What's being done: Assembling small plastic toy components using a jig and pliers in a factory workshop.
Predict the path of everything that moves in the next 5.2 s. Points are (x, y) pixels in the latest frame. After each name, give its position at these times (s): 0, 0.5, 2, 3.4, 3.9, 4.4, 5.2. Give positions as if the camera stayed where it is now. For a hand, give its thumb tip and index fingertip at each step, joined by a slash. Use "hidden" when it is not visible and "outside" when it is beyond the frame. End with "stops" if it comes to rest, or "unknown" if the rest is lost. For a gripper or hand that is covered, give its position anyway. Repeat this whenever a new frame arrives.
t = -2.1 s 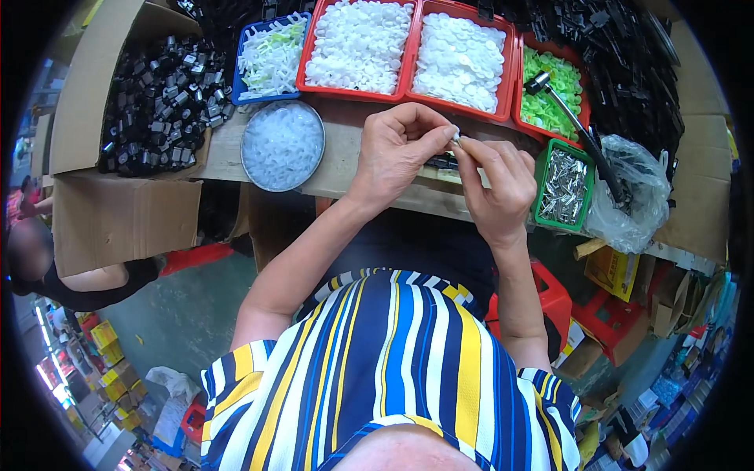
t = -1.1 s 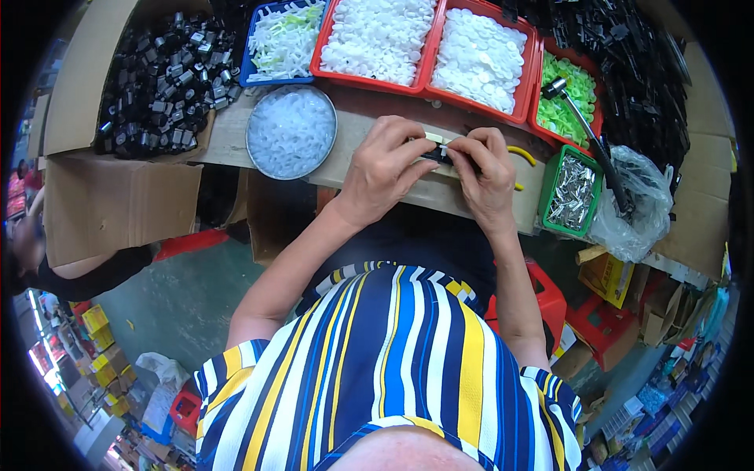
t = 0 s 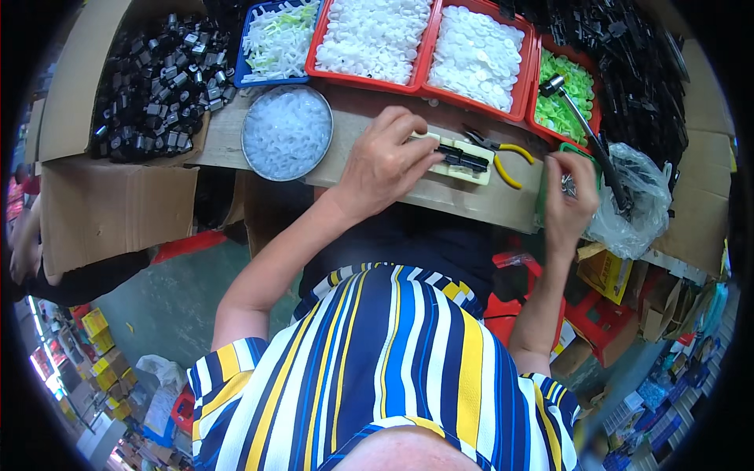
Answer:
small white plastic gear: hidden (479, 56) (500, 129) (481, 144) (457, 149) (432, 153) (434, 151)
small metal pin: hidden hidden (502, 140) (486, 145) hidden hidden hidden
left hand: (431, 156)/(434, 141) (469, 81)/(469, 76) (493, 132)/(498, 120) (467, 144)/(472, 144) (445, 160)/(445, 152) (423, 178)/(432, 162) (428, 177)/(433, 161)
right hand: (548, 164)/(553, 159) (574, 185)/(577, 184) (507, 148)/(515, 148) (485, 156)/(494, 152) (466, 155)/(472, 147) (445, 157)/(449, 152) (448, 157)/(451, 152)

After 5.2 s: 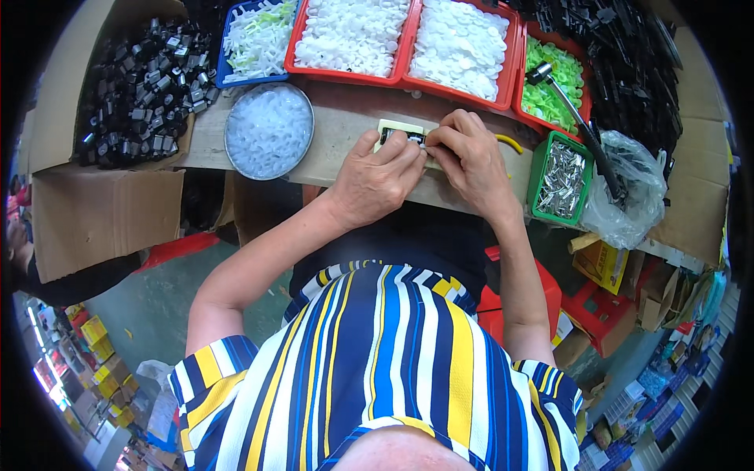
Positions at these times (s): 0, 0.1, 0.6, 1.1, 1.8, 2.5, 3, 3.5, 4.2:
small green plastic gear: hidden hidden hidden hidden (523, 120) (495, 135) (497, 147) (465, 147) (423, 143)
small metal pin: hidden hidden hidden hidden (538, 142) (518, 149) (500, 155) hidden hidden
left hand: (414, 170)/(418, 154) (414, 172)/(418, 155) (494, 126)/(497, 119) (525, 92)/(521, 91) (518, 122)/(514, 114) (483, 142)/(490, 133) (484, 162)/(486, 143) (461, 169)/(462, 139) (419, 172)/(422, 153)
right hand: (432, 150)/(436, 144) (436, 151)/(438, 144) (564, 176)/(567, 171) (563, 175)/(567, 171) (542, 151)/(547, 140) (497, 148)/(504, 137) (498, 153)/(499, 143) (467, 160)/(472, 150) (437, 149)/(439, 145)

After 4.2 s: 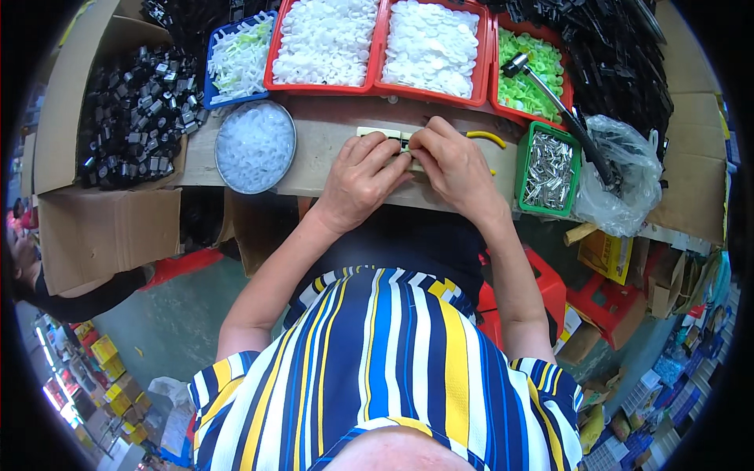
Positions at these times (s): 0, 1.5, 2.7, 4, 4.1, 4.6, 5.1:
pale green plastic plunger: hidden hidden hidden (403, 140) (404, 141) (400, 146) (430, 153)
translucent plastic cylinder: hidden hidden hidden (436, 146) (437, 150) (419, 152) (453, 159)
left hand: (404, 176)/(405, 157) (339, 124)/(336, 110) (241, 42)/(234, 43) (382, 135)/(380, 129) (384, 136)/(383, 131) (401, 133)/(399, 126) (423, 168)/(424, 146)
right hand: (420, 152)/(421, 147) (615, 186)/(616, 170) (631, 176)/(634, 167) (450, 155)/(449, 140) (451, 156)/(452, 142) (440, 176)/(442, 154) (464, 177)/(467, 154)

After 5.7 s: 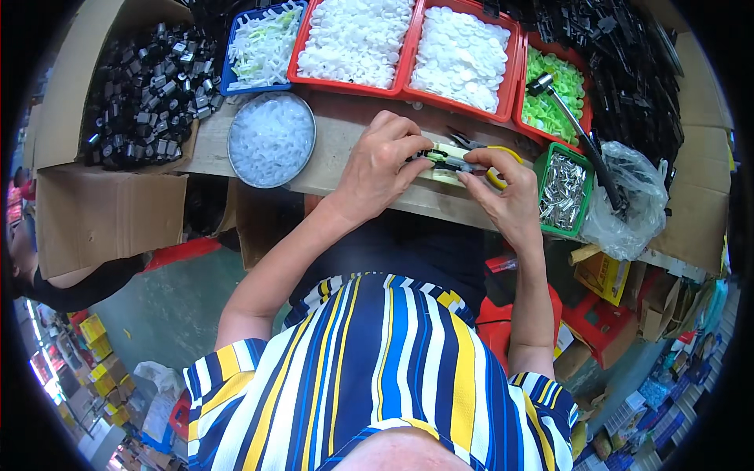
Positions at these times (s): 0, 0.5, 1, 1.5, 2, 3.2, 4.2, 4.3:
black plastic toy casing half: hidden hidden hidden (461, 79) (468, 126) (442, 158) (431, 159) (431, 159)
small hammer with black handle: (584, 137) (584, 137) (584, 137) (584, 137) (584, 137) (583, 133) (508, 216) (527, 227)
left hand: (424, 162)/(427, 145) (435, 164)/(438, 155) (436, 165)/(437, 156) (437, 113)/(444, 65) (447, 115)/(443, 95) (425, 177)/(433, 160) stops
right hand: (465, 178)/(472, 160) (466, 180)/(472, 163) (494, 46)/(496, 31) (482, 96)/(482, 83) (464, 147)/(474, 109) (564, 117)/(572, 106) (507, 201)/(502, 167) (509, 202)/(510, 165)

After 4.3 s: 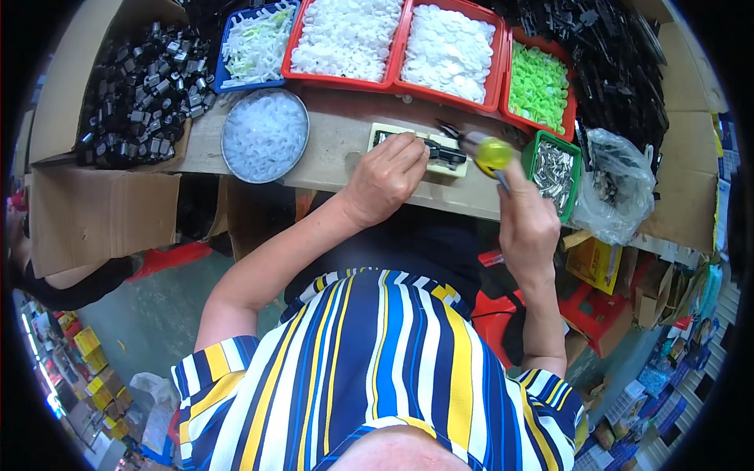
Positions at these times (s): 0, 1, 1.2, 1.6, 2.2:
small hammer with black handle: (520, 210) (482, 173) (478, 173) (489, 197) (557, 148)
left hand: (415, 166)/(426, 150) (419, 190)/(429, 167) (406, 185)/(417, 166) (406, 171)/(416, 150) (422, 161)/(431, 141)
right hand: (501, 190)/(500, 153) (456, 165)/(436, 124) (469, 165)/(451, 126) (477, 189)/(464, 156) (541, 134)/(544, 113)

